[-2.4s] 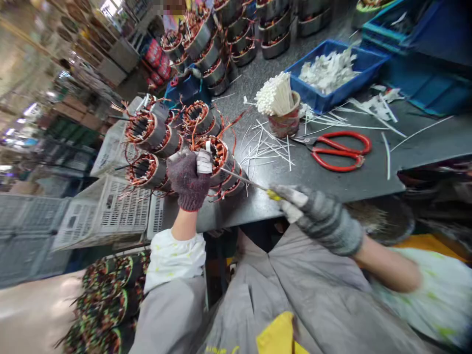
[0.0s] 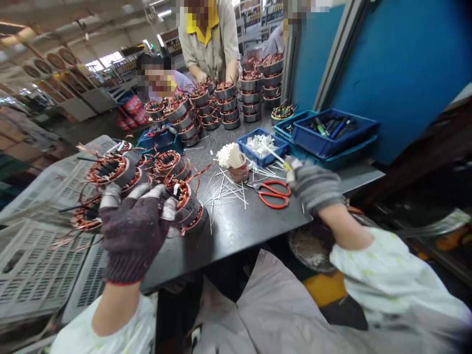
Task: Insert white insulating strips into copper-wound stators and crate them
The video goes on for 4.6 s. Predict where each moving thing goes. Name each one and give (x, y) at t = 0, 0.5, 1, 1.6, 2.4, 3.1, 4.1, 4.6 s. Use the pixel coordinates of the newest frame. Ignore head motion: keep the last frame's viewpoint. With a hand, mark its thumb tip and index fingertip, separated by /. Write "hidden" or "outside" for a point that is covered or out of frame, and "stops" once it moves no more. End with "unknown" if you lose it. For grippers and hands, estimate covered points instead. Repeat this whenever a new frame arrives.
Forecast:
yellow utility knife: (286, 165) (279, 146) stops
copper-wound stator: (177, 201) (179, 198) (184, 188) (185, 179) (191, 172) (198, 192) (214, 226) (220, 228)
copper-wound stator: (189, 211) (191, 211) (193, 200) (196, 192) (204, 172) stops
copper-wound stator: (196, 221) (197, 221) (197, 209) (199, 200) (205, 192) stops
cup of white strips: (235, 163) (233, 165) (241, 158) stops
left hand: (176, 201)/(170, 191) (194, 197)/(181, 201) (190, 194)/(187, 187) (199, 182)/(189, 182) (186, 181)/(192, 168) (212, 204)/(204, 198) (201, 228)/(198, 217) (212, 226)/(213, 222)
right hand: (287, 174)/(287, 166) (240, 172)/(238, 167) (251, 164)/(248, 159) (254, 190)/(256, 188) (247, 149)/(244, 149) (248, 212)/(243, 207) (216, 231)/(220, 233) (223, 224)/(226, 222)

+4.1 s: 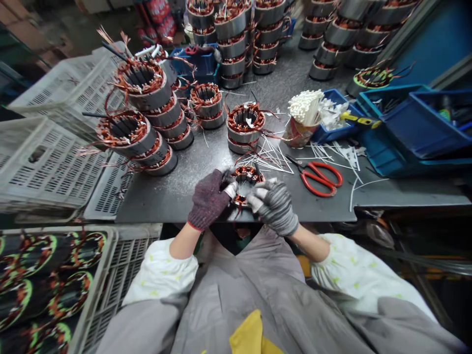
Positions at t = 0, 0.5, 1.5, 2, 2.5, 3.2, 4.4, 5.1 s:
copper-wound stator: (246, 187) (250, 191) (250, 192) (249, 191) (247, 190) (247, 175) (245, 182) (246, 183)
white insulating strip: hidden hidden hidden hidden hidden hidden (268, 212) (258, 199)
left hand: (231, 184)/(229, 172) (242, 186)/(242, 182) (232, 191)/(232, 178) unknown
right hand: (250, 193)/(248, 196) (255, 188)/(257, 186) (305, 165)/(290, 165) (276, 173)/(278, 176) (255, 210)/(253, 201) (316, 121)/(310, 119) (291, 245)/(280, 242) (265, 203)/(261, 201)

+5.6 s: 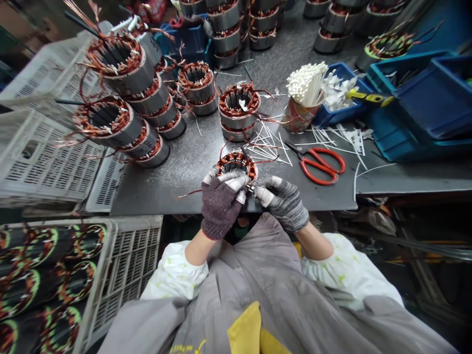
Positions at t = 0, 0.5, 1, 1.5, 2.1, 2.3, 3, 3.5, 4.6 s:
copper-wound stator: (237, 171) (235, 171) (236, 172) (235, 172) (236, 172) (235, 173) (243, 180) (243, 182) (237, 179)
white insulating strip: (251, 188) (250, 187) (252, 189) (257, 188) (264, 187) (251, 190) (257, 181) (262, 175) hidden
left hand: (243, 191)/(249, 181) (244, 193)/(249, 183) (244, 194)/(248, 181) (247, 192)/(249, 181) (247, 188)/(248, 181) (245, 192)/(247, 182) (253, 205)/(256, 197) (244, 204)/(246, 199) (241, 197)/(248, 187)
right hand: (252, 186)/(250, 186) (252, 187)/(250, 187) (253, 186)/(252, 187) (248, 188)/(251, 190) (292, 171)/(275, 167) (251, 192)/(252, 196) (255, 171)/(251, 182) (255, 190)/(249, 192) (343, 60)/(337, 68)

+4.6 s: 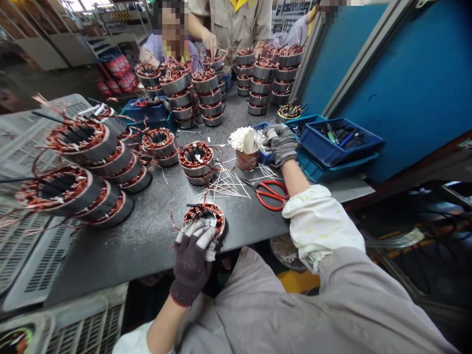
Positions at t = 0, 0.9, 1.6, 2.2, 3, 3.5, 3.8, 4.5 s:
white insulating strip: hidden (232, 241) (228, 237) (223, 233) hidden hidden (222, 212) (232, 202)
left hand: (210, 242)/(214, 231) (213, 236)/(215, 226) (213, 233)/(214, 228) (215, 228)/(209, 215) (218, 233)/(218, 223) (220, 229)/(214, 227) (211, 241)/(209, 227) (198, 245)/(206, 238)
right hand: (264, 127)/(263, 131) (256, 271)/(254, 275) (243, 257)/(241, 263) (227, 237)/(229, 236) (219, 229)/(226, 233) (217, 230)/(213, 225) (216, 220)/(209, 219) (233, 201)/(228, 198)

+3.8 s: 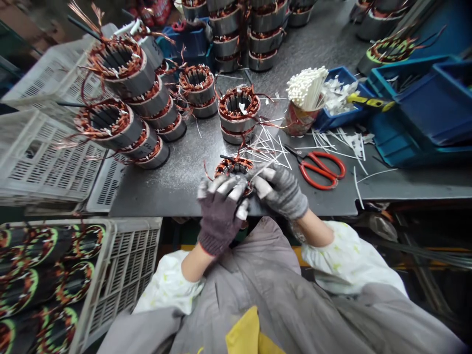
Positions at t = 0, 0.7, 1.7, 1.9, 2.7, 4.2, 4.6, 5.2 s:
white insulating strip: (258, 173) (271, 166) (260, 200) (258, 203) (252, 190) hidden (252, 199) (249, 191)
left hand: (240, 200)/(240, 186) (227, 201)/(236, 196) (240, 197)/(246, 183) (239, 195)/(243, 185) (243, 193)/(246, 184) (244, 195)/(244, 186) stops
right hand: (251, 180)/(242, 178) (274, 163)/(268, 160) (288, 232)/(277, 233) (284, 233)/(273, 230) (256, 193)/(253, 194) (250, 189)/(251, 193) (254, 182)/(255, 187) (252, 195)/(254, 201)

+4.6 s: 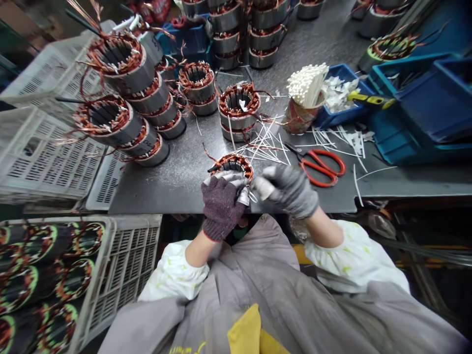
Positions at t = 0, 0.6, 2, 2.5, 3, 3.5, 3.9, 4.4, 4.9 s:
copper-wound stator: (233, 174) (233, 174) (242, 181) (243, 181) (241, 179) (238, 182) stops
red-handled scissors: (319, 165) (319, 165) (324, 176) (280, 191) (284, 183) (277, 197) (287, 186) (298, 173) (308, 162)
white insulating strip: (252, 196) (249, 188) (284, 168) hidden hidden hidden hidden hidden hidden
left hand: (245, 191)/(245, 183) (243, 194)/(245, 182) (239, 197)/(240, 194) (238, 197)/(238, 193) (238, 196)/(238, 191) (221, 192)/(229, 182) (225, 197)/(234, 184) (215, 191)/(219, 177) (258, 198)/(260, 178)
right hand: (255, 179)/(255, 184) (253, 192)/(254, 197) (316, 180)/(318, 166) (271, 201)/(274, 180) (273, 187)/(282, 168) (274, 209)/(277, 191) unknown

